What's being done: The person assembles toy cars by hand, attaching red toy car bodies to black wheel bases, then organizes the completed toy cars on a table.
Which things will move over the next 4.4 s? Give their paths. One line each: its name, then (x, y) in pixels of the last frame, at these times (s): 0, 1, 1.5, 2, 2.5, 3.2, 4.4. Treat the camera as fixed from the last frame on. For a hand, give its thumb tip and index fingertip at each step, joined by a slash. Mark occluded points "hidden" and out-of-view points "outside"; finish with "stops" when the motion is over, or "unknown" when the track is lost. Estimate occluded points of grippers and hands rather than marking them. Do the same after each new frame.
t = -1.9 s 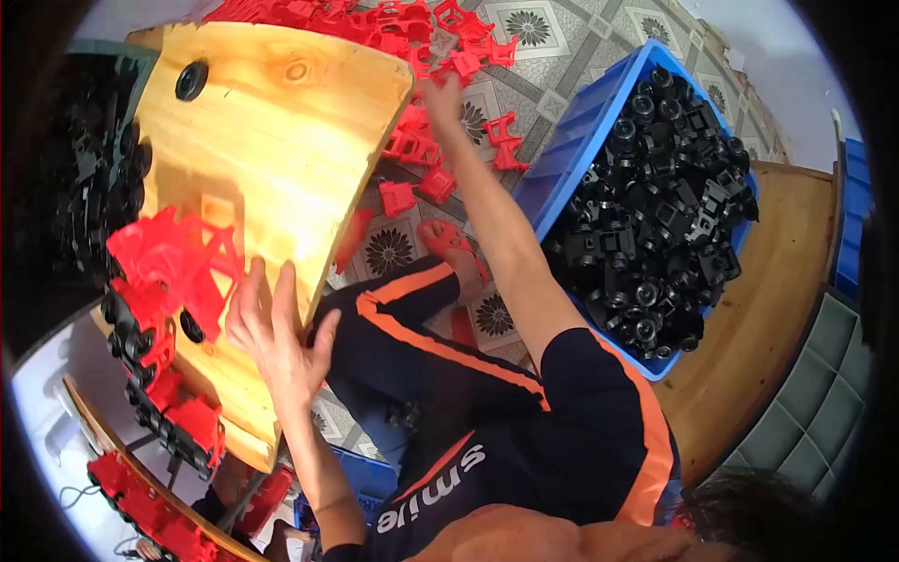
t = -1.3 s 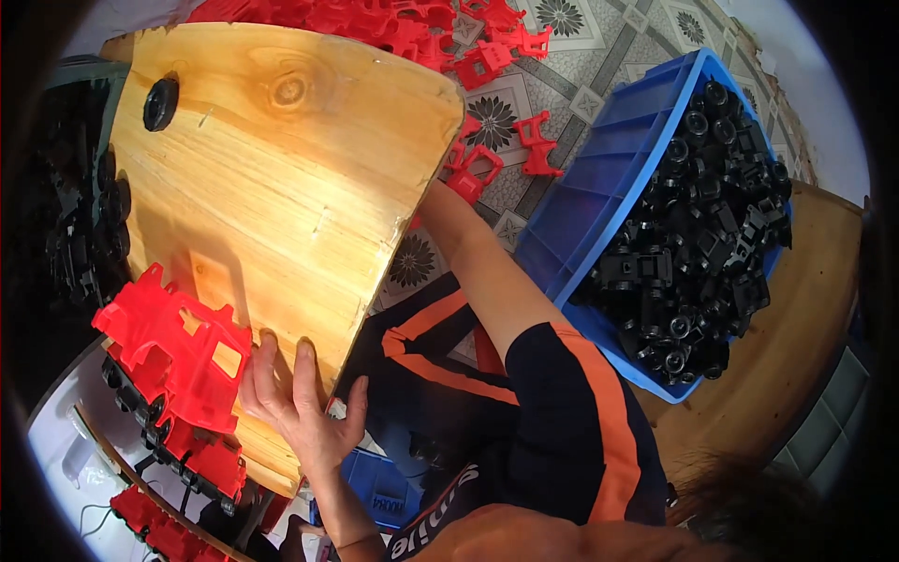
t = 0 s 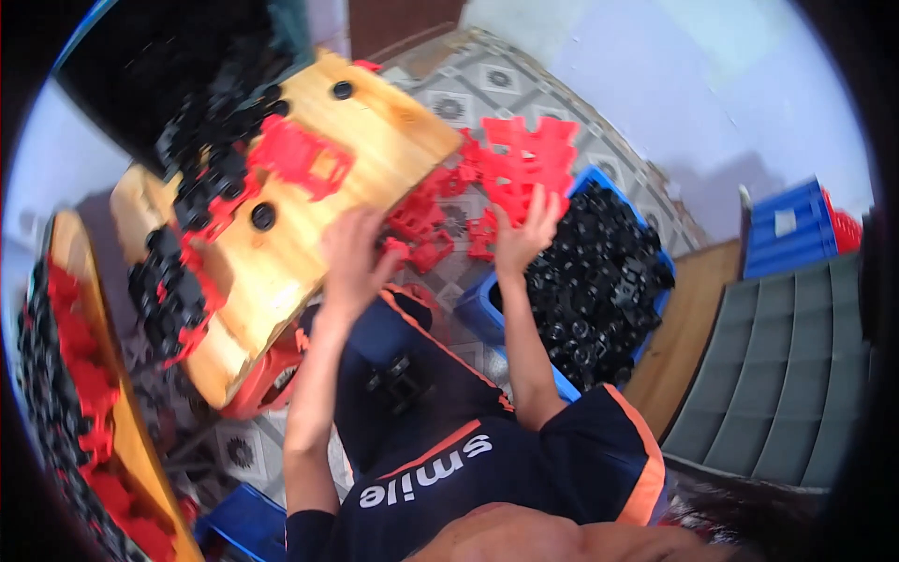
red toy car body: (299, 155) (299, 155) (305, 117) (330, 85) (379, 334) (293, 418) (303, 402)
black wheel base: (398, 382) (398, 382) (398, 382) (398, 382) (392, 386) (385, 390) (377, 390)
red toy car body: (551, 152) (318, 187) (321, 168) (316, 173) stops
red toy car body: (531, 166) (285, 220) (287, 202) (290, 211) stops
red toy car body: (514, 171) (262, 263) (258, 246) stops
red toy car body: (494, 163) (250, 286) (244, 270) stops
left hand: (395, 255)/(381, 210) (309, 287)/(239, 293) (341, 221)/(330, 181) (340, 208)/(331, 171) (323, 359)/(343, 288) (266, 453)/(267, 390) (280, 424)/(267, 386)
right hand: (494, 207)/(541, 186) (290, 257)/(297, 209) (343, 124)/(345, 111) (345, 81)/(345, 79) (342, 257)/(347, 285) (418, 392)/(402, 378) (387, 356)/(374, 348)

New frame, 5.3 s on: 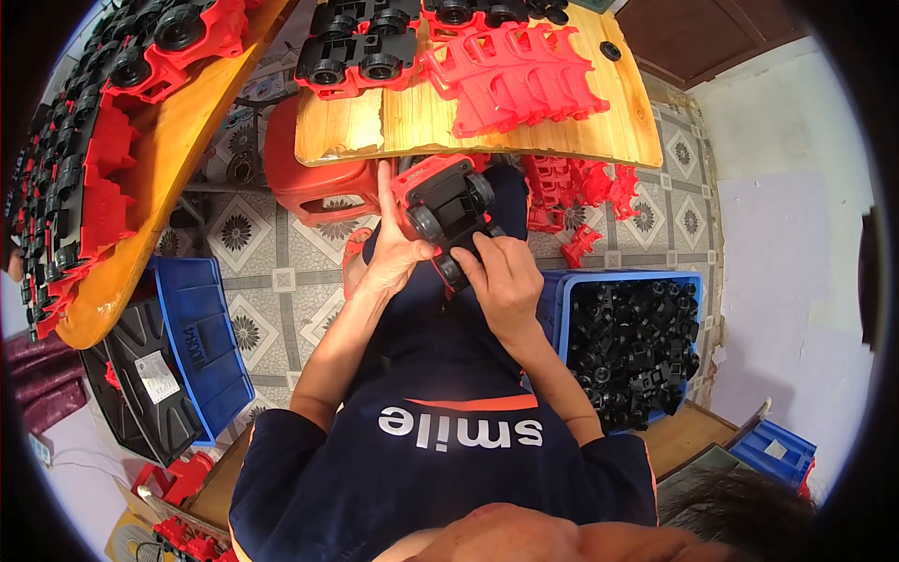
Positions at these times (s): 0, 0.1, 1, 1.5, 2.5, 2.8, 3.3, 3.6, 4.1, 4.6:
red toy car body: (417, 185) (416, 187) (427, 168) (591, 126) (565, 32) stops
black wheel base: (454, 215) (454, 215) (443, 233) (631, 154) (581, 14) stops
red toy car body: (569, 73) (569, 73) (569, 73) (569, 73) (560, 62) (618, 114) (516, 229) (516, 234) (519, 235) (560, 229)
black wheel base: hidden hidden hidden hidden hidden hidden hidden hidden (637, 363) (632, 254)
left hand: (425, 248)/(396, 161) (438, 245)/(380, 166) (408, 212)/(398, 159) (508, 228)/(492, 159) (557, 114)/(575, 85) (575, 145)/(568, 71) (501, 237)/(501, 212) (478, 209)/(498, 204) (489, 214)/(496, 198) (533, 249)/(533, 212)
right hand: (462, 251)/(479, 236) (463, 251)/(480, 236) (455, 266)/(475, 198) (632, 189)/(647, 170) (578, 91)/(572, 87) (618, 161)/(620, 152) (644, 328)/(652, 328) (623, 342)/(634, 341) (617, 360)/(632, 358) (556, 299)/(560, 284)

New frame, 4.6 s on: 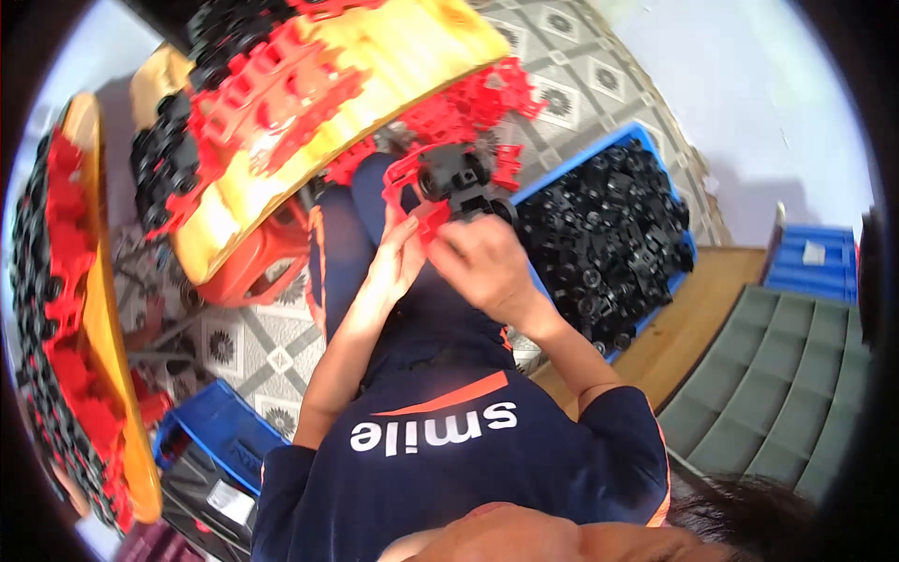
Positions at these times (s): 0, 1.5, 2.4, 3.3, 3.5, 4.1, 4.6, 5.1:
red toy car body: (414, 194) (356, 208) (382, 38) (361, 32) stops
black wheel base: (464, 185) (388, 205) (382, 5) outside stops
red toy car body: (306, 77) (306, 77) (306, 77) (354, 65) (365, 140) (389, 229) (419, 221) (414, 196)
black wheel base: hidden hidden hidden hidden hidden hidden (627, 235) (465, 192)
left hand: (417, 222)/(405, 183) (388, 238)/(349, 182) (423, 206)/(399, 168) (341, 136)/(290, 91) (378, 180)/(295, 130) (365, 241)/(366, 214) (388, 212)/(398, 194) (386, 184)/(405, 168)
right hand: (459, 258)/(449, 245) (419, 232)/(434, 219) outside (388, 92)/(390, 91) (393, 208)/(403, 193) (609, 237)/(619, 233) (611, 235)/(612, 236) (495, 228)/(495, 203)

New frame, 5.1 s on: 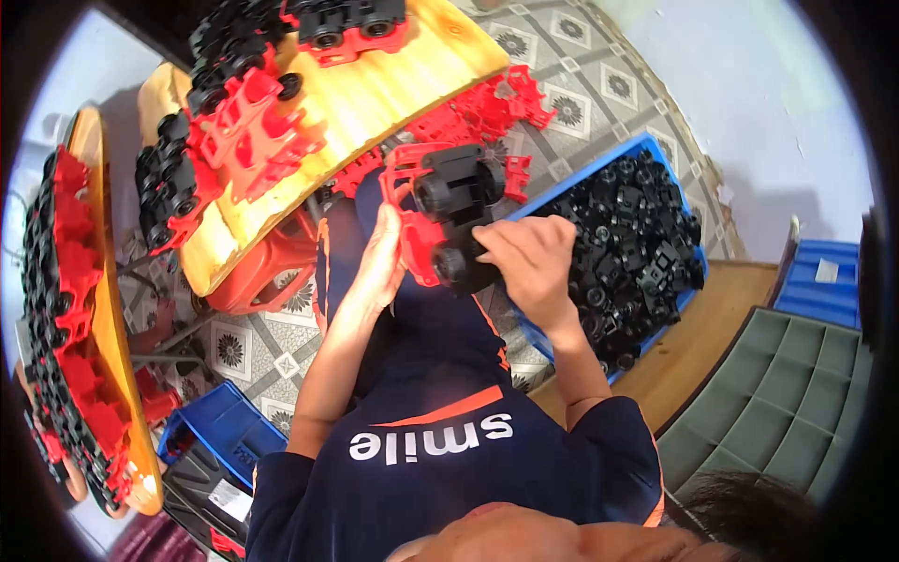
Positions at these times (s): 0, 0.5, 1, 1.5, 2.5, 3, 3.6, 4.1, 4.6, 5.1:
red toy car body: (412, 218) (371, 217) (374, 157) (393, 101) (398, 83) stops
black wheel base: (462, 215) (418, 216) (440, 186) (407, 64) (394, 54) stops
red toy car body: (264, 126) (264, 126) (264, 126) (264, 126) (288, 142) (372, 205) (460, 211) (429, 234) (411, 249) (410, 245)
red toy car body: (239, 152) (239, 152) (239, 152) (239, 152) (246, 151) (298, 136) (271, 130) stops
left hand: (385, 203)/(407, 186) (389, 227)/(373, 180) (401, 202)/(374, 162) (369, 163)/(353, 144) (267, 187)/(236, 165) (275, 166)/(270, 143) (270, 123)/(221, 113) (415, 232)/(408, 205) (383, 240)/(398, 216) (386, 231)/(406, 211)
right hand: (491, 254)/(489, 229) (438, 256)/(427, 231) (454, 228)/(477, 175) (446, 46)/(440, 55) (336, 187)/(341, 171) (395, 292)/(408, 274) (450, 283)/(467, 268) (528, 245)/(524, 237) (620, 216)/(630, 218) (623, 247)/(625, 241)

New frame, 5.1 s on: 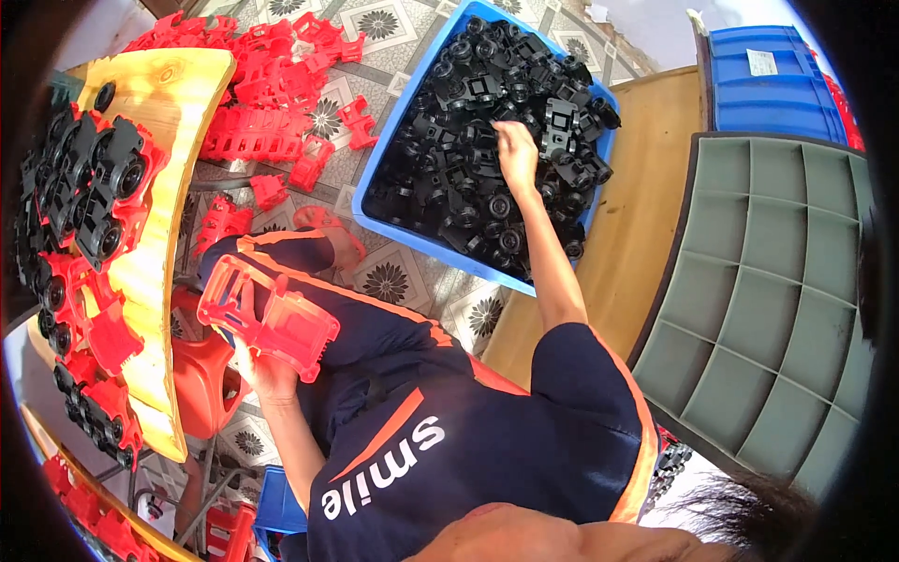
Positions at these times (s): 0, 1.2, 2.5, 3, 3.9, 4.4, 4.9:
red toy car body: (268, 318) (283, 324) (207, 365) (170, 385) (151, 354) (132, 337) (108, 315)
black wheel base: hidden (438, 126) (231, 355) (205, 367) (137, 333) (107, 316) (83, 317)
red toy car body: (108, 323) (108, 323) (108, 323) (108, 323) (172, 435) (204, 445) (197, 428)
left hand: (234, 336)/(248, 281) (250, 347)/(258, 301) (236, 374)/(182, 331) (195, 379)/(174, 356) (195, 472)/(180, 467) (225, 483)/(212, 474) (214, 469)/(198, 458)
right hand: (501, 134)/(500, 126) (433, 131)/(442, 123) (278, 378)/(250, 385) (217, 363)/(181, 310) (152, 323)/(148, 296) (139, 323)/(130, 252) (107, 291)/(105, 259)

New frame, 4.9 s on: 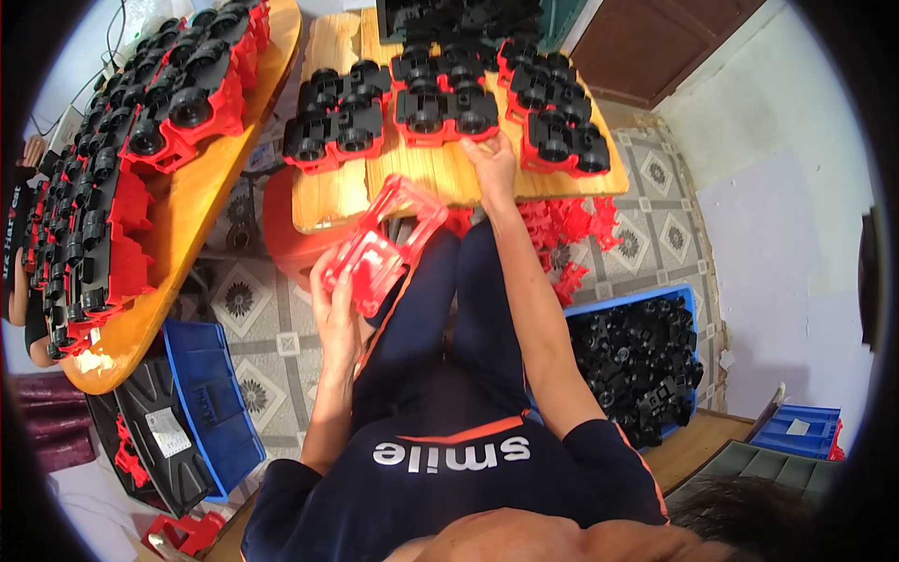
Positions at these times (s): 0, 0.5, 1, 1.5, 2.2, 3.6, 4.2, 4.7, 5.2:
red toy car body: (382, 246) (507, 306) (514, 341) (519, 316) (478, 287) (489, 231) (387, 177) (503, 93) (144, 109)
black wheel base: hidden hidden (613, 350) (630, 337) (516, 268) (467, 251) (383, 238) (517, 115) (277, 30)
left hand: (340, 270)/(333, 248) (466, 240)/(471, 237) (521, 325)/(520, 298) (519, 293)/(520, 273) (476, 265)/(474, 234) (469, 252)/(442, 225) (384, 245)/(389, 199) (523, 143)/(465, 72) (158, 101)/(102, 172)
right hand: (468, 135)/(479, 127) (545, 291)/(543, 275) (606, 338)/(610, 339) (646, 356)/(652, 351) (513, 304)/(520, 282) (505, 280)/(526, 237) (463, 155)/(456, 121) outside (371, 15)/(350, 26)

